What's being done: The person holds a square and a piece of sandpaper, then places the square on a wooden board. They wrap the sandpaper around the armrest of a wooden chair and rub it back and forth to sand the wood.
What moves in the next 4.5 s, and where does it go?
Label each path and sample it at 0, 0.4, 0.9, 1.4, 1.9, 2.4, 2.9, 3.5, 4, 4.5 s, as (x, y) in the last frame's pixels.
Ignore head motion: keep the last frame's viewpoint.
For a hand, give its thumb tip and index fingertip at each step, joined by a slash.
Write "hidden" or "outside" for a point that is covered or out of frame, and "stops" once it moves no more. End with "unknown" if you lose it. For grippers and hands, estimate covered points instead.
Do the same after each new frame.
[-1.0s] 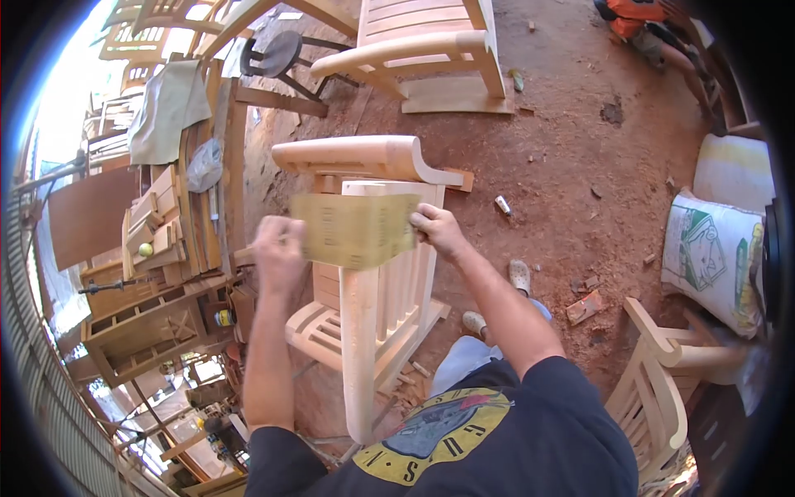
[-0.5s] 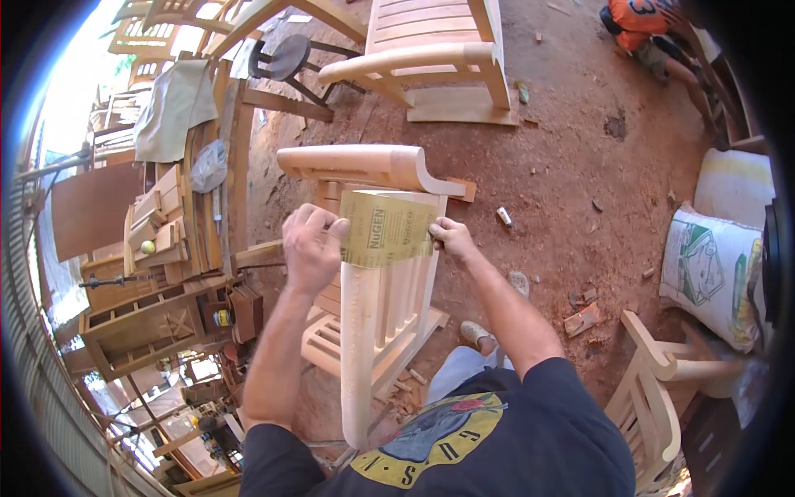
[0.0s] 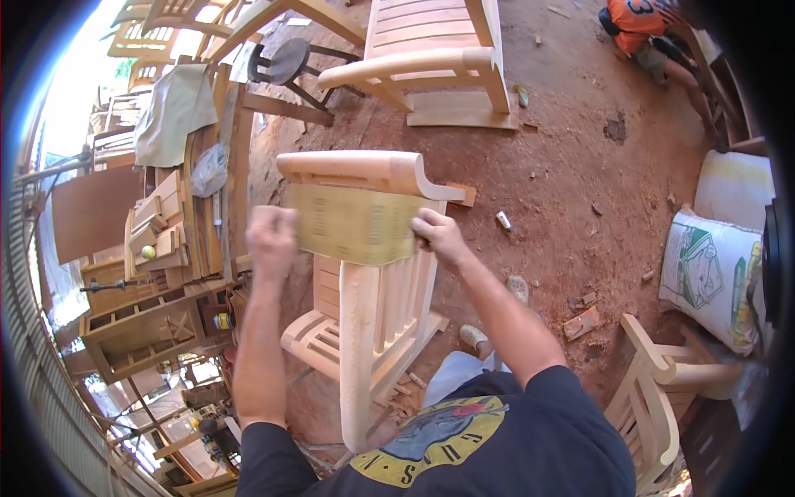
yellow sandpaper strip: (353, 224) (350, 222) (335, 224) (377, 229) (375, 229) (341, 229) (365, 228) (351, 220) (355, 235) (381, 260)
left hand: (296, 214)/(293, 224) (291, 213)/(288, 222) (271, 217)/(270, 226) (319, 222)/(313, 229) (314, 220)/(309, 229) (285, 215)/(283, 223) (310, 216)/(306, 223) (301, 212)/(296, 220) (300, 226)/(297, 233) (325, 254)/(321, 261)
right hand: (413, 222)/(411, 228) (414, 217)/(412, 223) (400, 216)/(400, 222) (425, 219)/(422, 224) (419, 223)/(418, 230) (400, 225)/(396, 228) (414, 221)/(408, 223) (412, 218)/(409, 223) (410, 230)/(403, 233) (421, 241)/(420, 247)

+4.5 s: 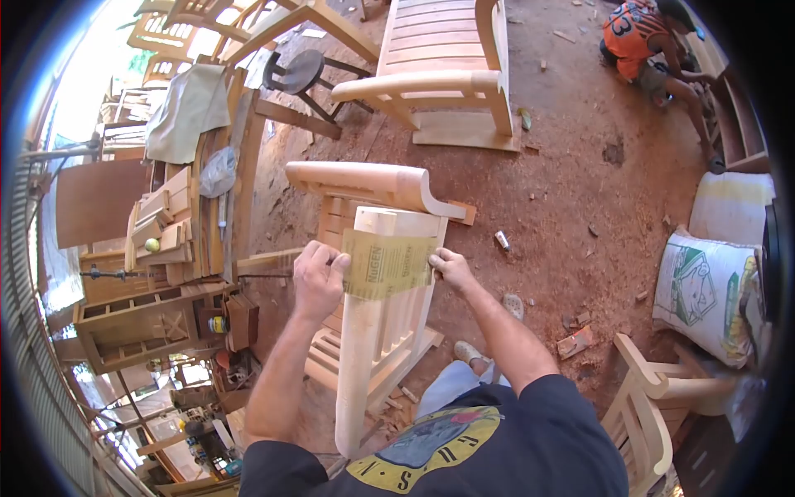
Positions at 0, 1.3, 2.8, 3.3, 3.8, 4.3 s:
yellow sandpaper strip: (386, 265) (361, 287) (362, 313) (343, 323) (572, 312) (568, 432)
left hand: (335, 253)/(331, 260) (314, 274)/(308, 280) (303, 299)/(301, 304) (296, 309)/(293, 314) (277, 385)/(276, 384) (346, 468)/(347, 466)
right hand: (424, 251)/(422, 256) (410, 282)/(405, 284) (406, 304)/(404, 307) (393, 321)/(390, 320) (596, 331)/(598, 329) (584, 439)/(594, 430)

